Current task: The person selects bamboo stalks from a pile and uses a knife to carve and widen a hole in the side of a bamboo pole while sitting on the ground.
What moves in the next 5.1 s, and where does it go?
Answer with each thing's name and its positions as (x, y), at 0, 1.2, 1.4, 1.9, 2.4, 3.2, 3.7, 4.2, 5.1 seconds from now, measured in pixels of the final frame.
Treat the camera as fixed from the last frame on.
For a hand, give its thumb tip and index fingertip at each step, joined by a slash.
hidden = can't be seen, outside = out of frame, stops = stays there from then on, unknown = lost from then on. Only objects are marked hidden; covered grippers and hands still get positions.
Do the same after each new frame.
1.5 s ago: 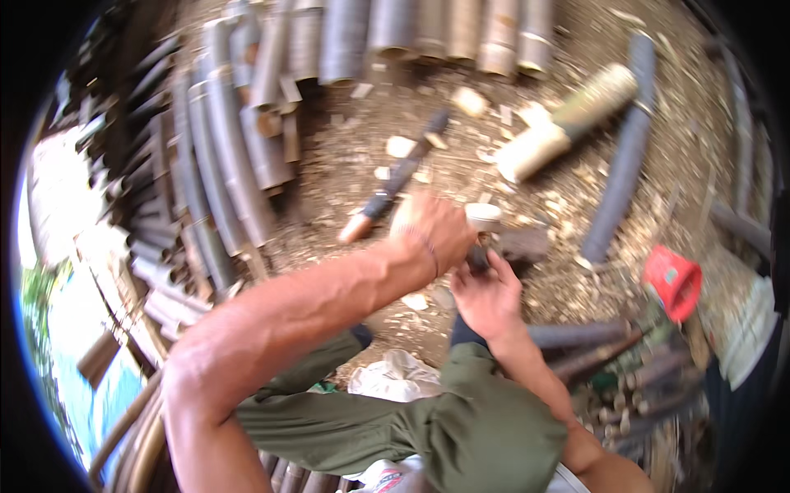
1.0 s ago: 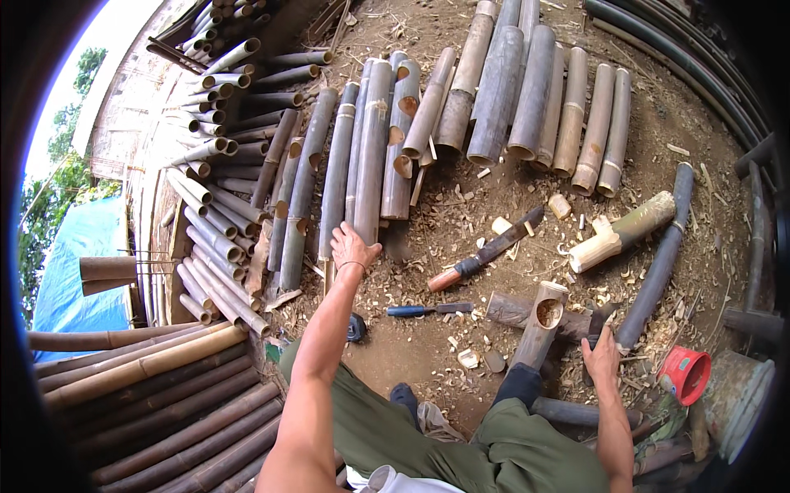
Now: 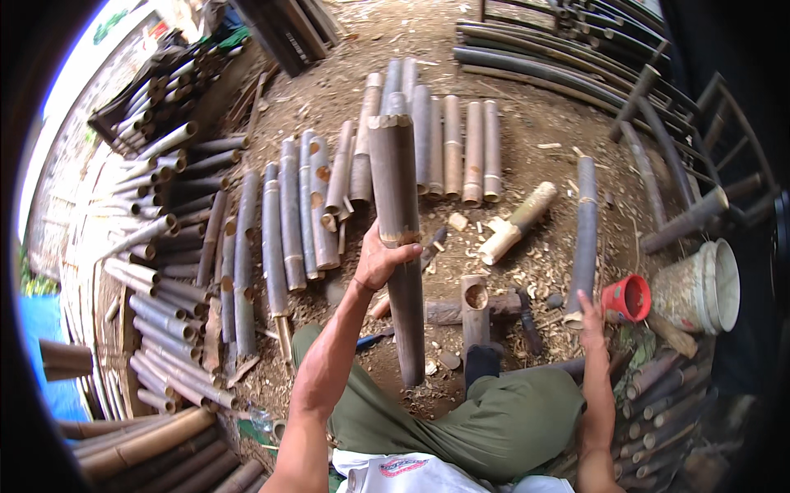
grey-brown bamboo tube: (400, 246) (573, 291) (565, 292) (548, 302) (567, 296) (566, 298) (564, 297) (557, 294) (518, 290)
green wooden club with pale handle: (518, 222) (518, 222) (518, 222) (544, 230) hidden hidden (730, 389) (706, 373) (574, 263)
left hand: (420, 249)/(408, 220) (569, 327)/(588, 254) (574, 320)/(577, 256) (572, 329)/(575, 271) (587, 323)/(595, 259) (587, 323)/(588, 263) (584, 322)/(585, 266) (573, 322)/(575, 262) (532, 328)/(518, 252)

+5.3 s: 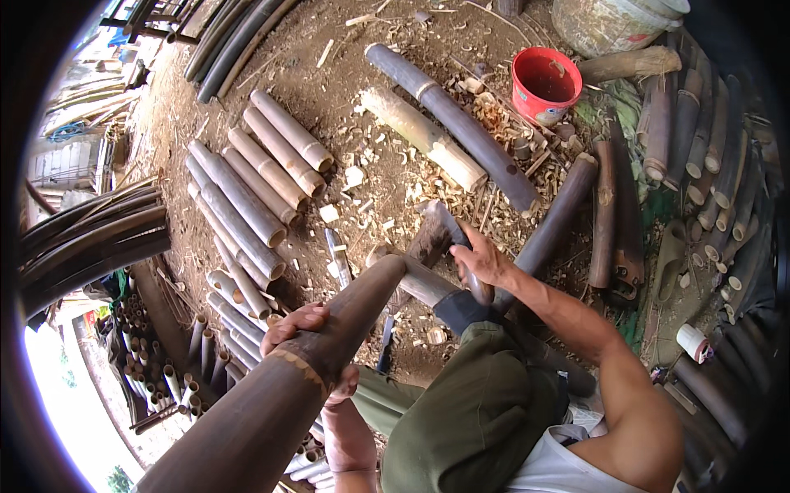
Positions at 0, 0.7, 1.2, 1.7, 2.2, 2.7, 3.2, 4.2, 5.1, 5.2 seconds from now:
grey-brown bamboo tube: (300, 366) (296, 367) (306, 360) (311, 356) (306, 352) (350, 333) (352, 340) (267, 345) (268, 354) (268, 354)
short curved carving knife: (463, 250) (446, 297) (450, 266) (438, 183) (436, 196) stops
dark purple-grey bamboo tube: (549, 228) (549, 228) (549, 228) (549, 228) (549, 228) (549, 228) (549, 228) (549, 228) (545, 333) (503, 328)
left hand: (361, 378)/(276, 327) (357, 376)/(270, 323) (365, 375)/(277, 317) (382, 357)/(300, 300) (389, 293)/(348, 272) (390, 314)/(345, 286) (373, 312)/(341, 291) (272, 344)/(261, 353) (471, 373)/(445, 334) (493, 367)/(459, 325)
right hand: (455, 248)/(448, 226) (436, 284)/(434, 291) (453, 284)/(427, 278) (449, 204)/(446, 172) (313, 406)/(265, 364) (330, 422)/(294, 392) (320, 443)/(283, 415) (559, 217)/(558, 221) (523, 348)/(521, 310) (482, 375)/(489, 331)

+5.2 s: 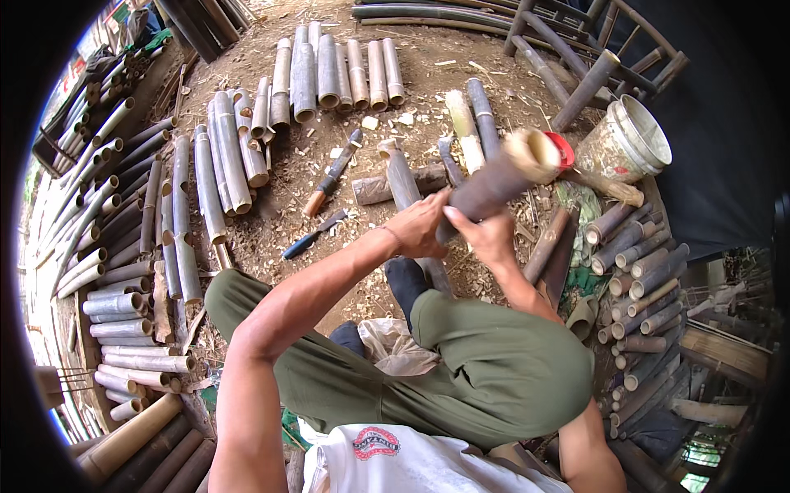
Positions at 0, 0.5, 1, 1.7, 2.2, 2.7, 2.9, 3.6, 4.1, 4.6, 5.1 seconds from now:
machete with orange-brown handle: (334, 171) (334, 171) (334, 171) (334, 171) (334, 171) (334, 171) (334, 171) (334, 171) (334, 171) (334, 171) (351, 165)
long bamboo pole with carved holes: (407, 197) (407, 197) (407, 197) (407, 197) (407, 197) (407, 197) (407, 197) (417, 218) (408, 215) (406, 216) (402, 195)
dark purple-grey bamboo tube: (494, 185) (454, 159) (414, 150) (425, 171) (493, 96) (446, 114) (424, 82) stops
short brown log: (395, 185) (395, 185) (395, 185) (395, 185) (395, 185) (395, 185) (395, 185) (405, 188) (410, 221) stops
left hand: (446, 248)/(448, 192) (450, 217)/(440, 172) (484, 214)/(469, 169) (491, 224)/(477, 174) (518, 98)/(481, 86) (407, 232)/(399, 238) (407, 259)/(406, 261) (373, 209)/(371, 175) (382, 237)/(381, 207) (428, 227)/(407, 234) (343, 200)/(328, 195)
right hand: (458, 213)/(480, 188) (437, 178)/(458, 112) (469, 196)/(480, 114) (490, 217)/(500, 130) (537, 220)/(544, 154) (455, 160)/(466, 143) (475, 246)/(478, 244) (445, 334)/(453, 315) (429, 327)/(439, 305) (454, 368)/(458, 339) (481, 257)/(483, 240)

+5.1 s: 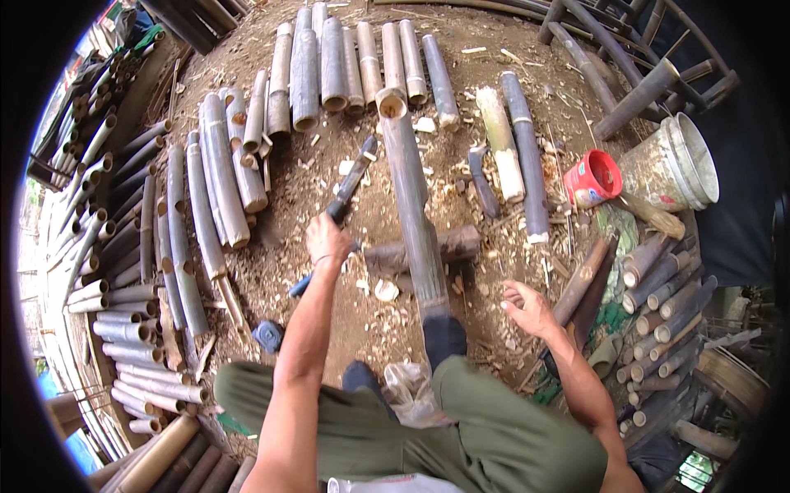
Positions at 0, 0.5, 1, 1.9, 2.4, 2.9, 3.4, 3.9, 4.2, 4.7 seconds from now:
grey-brown bamboo tube: (222, 170) (222, 170) (222, 170) (222, 170) (222, 170) (222, 170) (203, 180) (210, 167) stops
machete with orange-brown handle: (348, 187) (376, 206) (471, 249) (538, 245) (622, 200) (548, 256) (460, 274) (479, 267) stops
blue-grey bamboo tube: (202, 207) (202, 207) (202, 207) (202, 207) (202, 207) (202, 207) (202, 207) (202, 207) (197, 204) (166, 222)
left hand: (341, 229)/(323, 222) (408, 273)/(398, 264) (431, 311)/(414, 265) (433, 307)/(403, 274) (440, 302)/(420, 292) (443, 298)/(418, 291) (240, 246)/(234, 262) (240, 227)/(244, 234) (221, 256)/(196, 256) (201, 254)/(182, 260)
right hand: (501, 305)/(503, 282) (390, 243)/(391, 226) (490, 259)/(495, 241) (562, 255)/(565, 237) (627, 212)/(636, 211) (541, 285)/(555, 269) (470, 324)/(477, 304) (488, 322)/(495, 302) stops

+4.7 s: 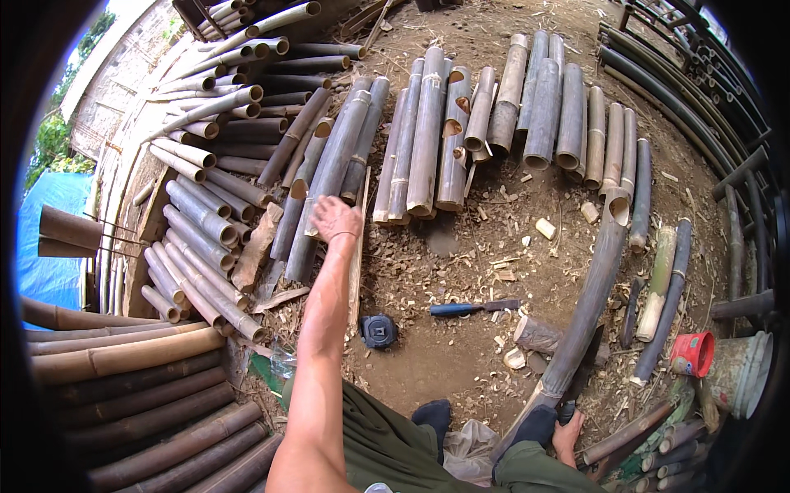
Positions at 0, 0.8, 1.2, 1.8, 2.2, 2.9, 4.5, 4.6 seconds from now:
grey-brown bamboo tube: (426, 131) (383, 134) (373, 153) stops
machete with orange-brown handle: (580, 380) (574, 380) (573, 382) (573, 381) (571, 370) (571, 370) (634, 409) (634, 409)
slate-grey bamboo tube with node: (443, 99) (443, 99) (443, 99) (461, 132) (534, 223) (697, 389) (680, 402) (680, 401)
left hand: (357, 207)/(331, 198) (359, 222)/(340, 208) (398, 218)/(377, 189) (413, 203)/(411, 188) (427, 288)/(441, 285) (585, 377)/(609, 313) (586, 474)/(570, 408) (588, 474)/(569, 409)
right hand: (555, 424)/(572, 410) (551, 422)/(569, 410) (552, 424)/(569, 412) (551, 425)/(568, 412) (563, 406)/(581, 385) (704, 374)/(672, 352) (625, 422)/(627, 409) (625, 422)/(626, 409)

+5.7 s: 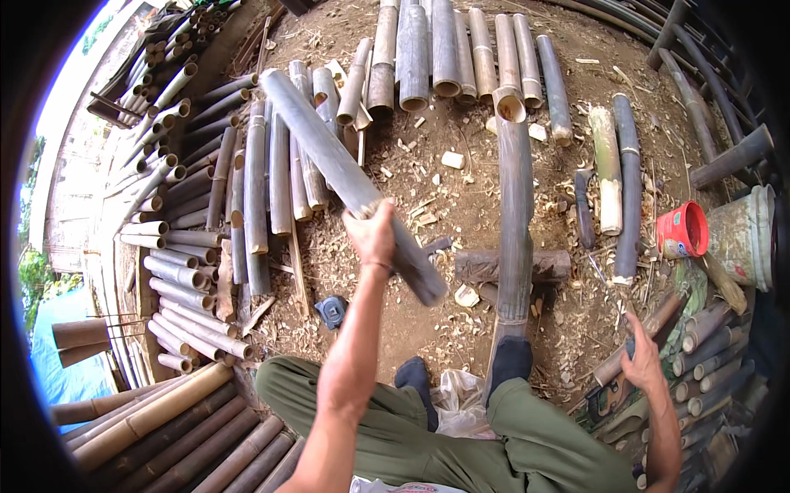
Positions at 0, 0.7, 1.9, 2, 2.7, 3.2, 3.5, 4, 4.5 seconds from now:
green wooden club with pale handle: (607, 170) (607, 170) (664, 281) (661, 283) (664, 276) (569, 263) (552, 283) (562, 286) (570, 256)
machete with orange-brown handle: (623, 320) (455, 215) (464, 251) (469, 255) (459, 265) (459, 264) (455, 263) (461, 265) (463, 255)
slate-grey bamboo tube with node: (349, 185) (296, 122) stops
left hand: (385, 201)/(357, 203) (487, 235)/(484, 240) (448, 265)/(419, 257) (451, 266)/(417, 260) (444, 271)/(412, 264) (442, 269)/(414, 261) (443, 271)/(416, 263) (448, 263)/(411, 266) (447, 262)/(410, 262)
right hand: (627, 350)/(632, 312) (584, 230)/(609, 207) (640, 341)/(649, 299) (640, 343)/(648, 299) (642, 368)/(638, 298) (581, 311)/(596, 245) (568, 330)/(576, 271) (582, 321)/(593, 263) (576, 318)/(610, 257)

